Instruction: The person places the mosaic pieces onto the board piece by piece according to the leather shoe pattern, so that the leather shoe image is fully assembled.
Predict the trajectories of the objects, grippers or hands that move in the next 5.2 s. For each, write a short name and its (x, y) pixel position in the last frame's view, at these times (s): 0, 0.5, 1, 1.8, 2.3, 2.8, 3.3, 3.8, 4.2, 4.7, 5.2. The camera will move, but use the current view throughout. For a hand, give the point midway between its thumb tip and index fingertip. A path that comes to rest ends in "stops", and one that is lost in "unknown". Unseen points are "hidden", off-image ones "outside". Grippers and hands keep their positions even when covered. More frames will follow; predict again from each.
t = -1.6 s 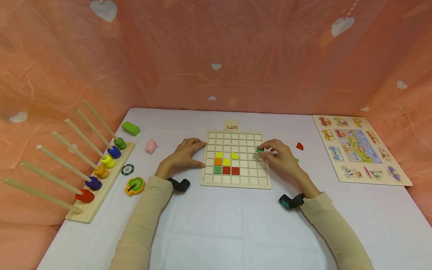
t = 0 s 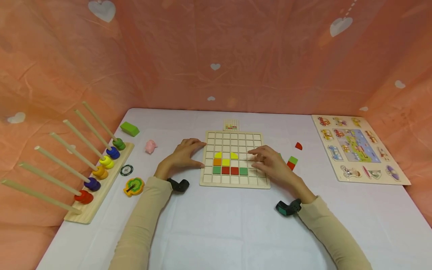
green square tile: (277, 156) (277, 156) (278, 156) (257, 163) (253, 172) stops
lime green square tile: (293, 160) (293, 160) (293, 160) (293, 160) (293, 160) (293, 160) (293, 160) (293, 160) (292, 159) (284, 153) (256, 152)
right hand: (249, 160) (271, 154) (275, 156) (255, 165) (251, 175) (251, 175) (273, 155) (290, 158) (290, 160) (283, 155) (255, 154)

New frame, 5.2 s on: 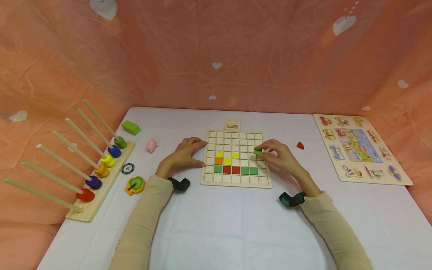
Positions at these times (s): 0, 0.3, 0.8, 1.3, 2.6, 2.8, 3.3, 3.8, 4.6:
lime green square tile: (258, 151) (245, 156) (239, 160) (236, 161) stops
red square tile: (291, 166) (291, 166) (291, 166) (291, 166) (291, 166) (291, 166) (291, 166) (290, 165) (267, 158)
right hand: (256, 154) (245, 158) (238, 161) (235, 165) (282, 146) (287, 149) (288, 161) (287, 167) (265, 161)

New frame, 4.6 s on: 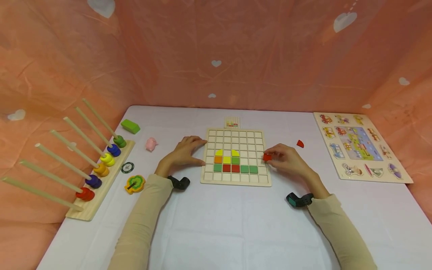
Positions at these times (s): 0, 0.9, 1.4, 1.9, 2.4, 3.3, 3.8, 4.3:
red square tile: (267, 157) (247, 161) stops
red quarter-circle tile: (300, 144) (300, 144) (300, 144) (300, 144) (298, 144) (295, 144) (260, 154) hidden
right hand: (265, 159) (246, 160) (243, 163) (252, 154) (291, 138) (292, 141) (259, 151) unknown

